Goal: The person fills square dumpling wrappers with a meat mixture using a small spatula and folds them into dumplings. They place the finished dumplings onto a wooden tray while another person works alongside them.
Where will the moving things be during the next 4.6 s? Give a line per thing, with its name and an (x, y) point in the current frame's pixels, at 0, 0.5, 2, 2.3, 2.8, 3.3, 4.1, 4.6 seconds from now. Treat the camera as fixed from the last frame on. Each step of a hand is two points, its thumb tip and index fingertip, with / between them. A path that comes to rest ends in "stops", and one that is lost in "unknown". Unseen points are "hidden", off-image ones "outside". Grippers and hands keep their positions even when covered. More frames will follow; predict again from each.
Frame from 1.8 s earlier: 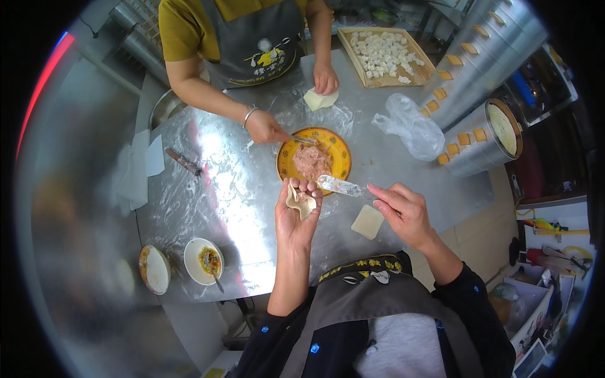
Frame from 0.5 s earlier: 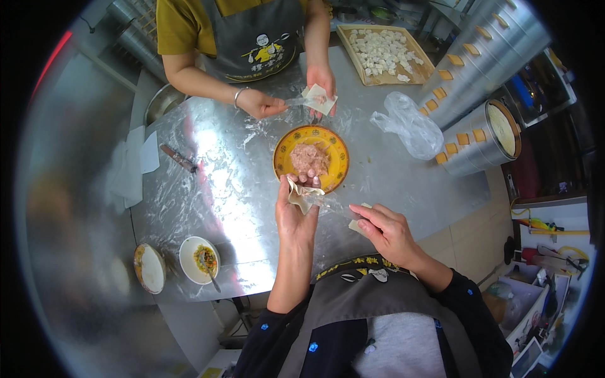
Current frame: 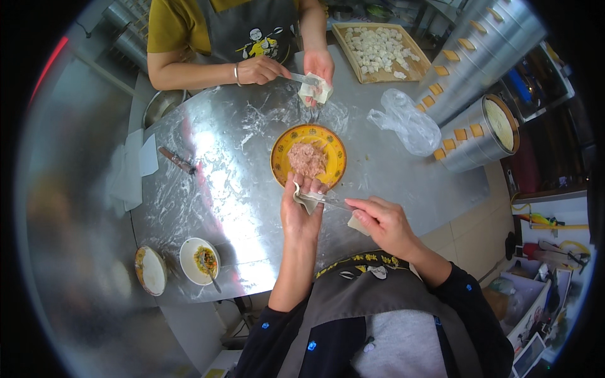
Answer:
small metal spatula: (332, 201) (341, 199) (351, 204) (423, 186) (445, 181) (395, 184) (360, 188) (339, 168)
square dumpling wrapper: (305, 198) (293, 193) (329, 199) (356, 197) hidden hidden hidden hidden
square dumpling wrapper: (359, 223) (359, 223) (359, 223) (359, 223) (359, 223) (359, 223) (350, 217) (316, 217)
left hand: (288, 175)/(296, 184) (277, 174)/(285, 174) (320, 181)/(323, 190) (352, 178)/(355, 184) (376, 122)/(374, 123) (357, 215)/(356, 212) (327, 206)/(347, 207) (309, 213)/(313, 208)
right hand: (359, 216)/(352, 201) (370, 214)/(364, 198) (379, 213)/(373, 203) (443, 200)/(437, 194) (459, 193)/(449, 189) (398, 205)/(394, 206) (362, 210)/(361, 212) (364, 180)/(354, 171)

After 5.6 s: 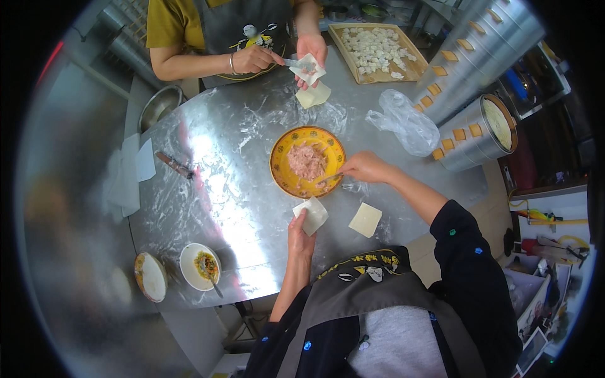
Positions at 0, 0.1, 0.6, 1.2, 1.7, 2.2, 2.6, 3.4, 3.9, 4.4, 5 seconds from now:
small metal spatula: (332, 178) (331, 174) (322, 188) (333, 168) (318, 175) (318, 182) (328, 175) (330, 194) (323, 202) (326, 232) (322, 191)
square dumpling wrapper: (310, 215) (310, 214) (310, 214) (312, 217) (312, 217) (312, 217) (312, 218) (309, 195) (307, 197) (286, 253) (296, 186)
left hand: (304, 211)/(307, 206) (303, 213)/(307, 208) (302, 211)/(306, 206) (306, 213)/(310, 203) (306, 213)/(310, 203) (307, 214)/(311, 204) (307, 213)/(310, 203) (292, 195)/(304, 184) (289, 195)/(303, 182) (221, 227)/(259, 185) (274, 171)/(292, 171)
right hand: (348, 174)/(339, 173) (348, 176)/(343, 176) (338, 184)/(335, 186) (352, 174)/(351, 176) (336, 178)/(330, 178) (335, 181)/(328, 180) (340, 178)/(333, 178) (351, 204)/(343, 197) (346, 219)/(338, 206) (364, 220)/(348, 208) (354, 198)/(339, 187)

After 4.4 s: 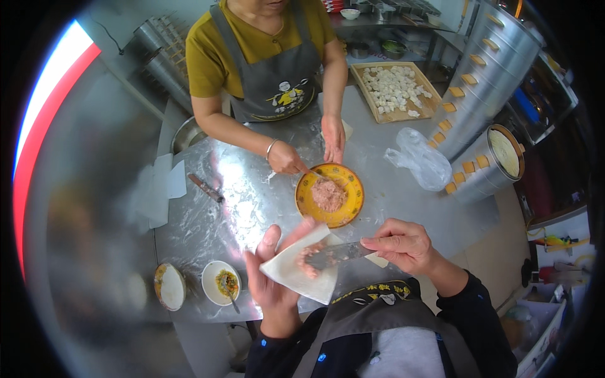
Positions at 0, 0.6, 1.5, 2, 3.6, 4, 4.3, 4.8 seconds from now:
small metal spatula: (340, 252) (340, 219) (359, 223) (339, 227) (442, 206) (415, 220) (407, 213) (405, 203)
square dumpling wrapper: (305, 265) (318, 214) (308, 216) (314, 218) hidden hidden hidden hidden
left hand: (254, 238)/(288, 208) (300, 200)/(315, 201) (295, 204)/(303, 207) (306, 205)/(313, 210) (371, 229)/(368, 229) (371, 250)/(368, 246) (368, 245)/(365, 243) (367, 240)/(364, 236)
right hand: (374, 244)/(360, 232) (367, 227)/(355, 216) (389, 233)/(380, 222) (370, 241)/(362, 229) (447, 225)/(440, 227) (420, 234)/(413, 240) (412, 228)/(407, 235) (411, 217)/(407, 220)

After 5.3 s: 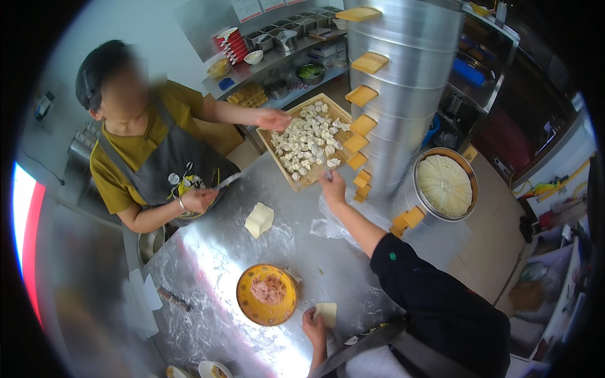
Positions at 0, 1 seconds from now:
small metal spatula: (327, 172) (302, 196)
right hand: (321, 177)/(326, 179) (303, 208)/(303, 210)

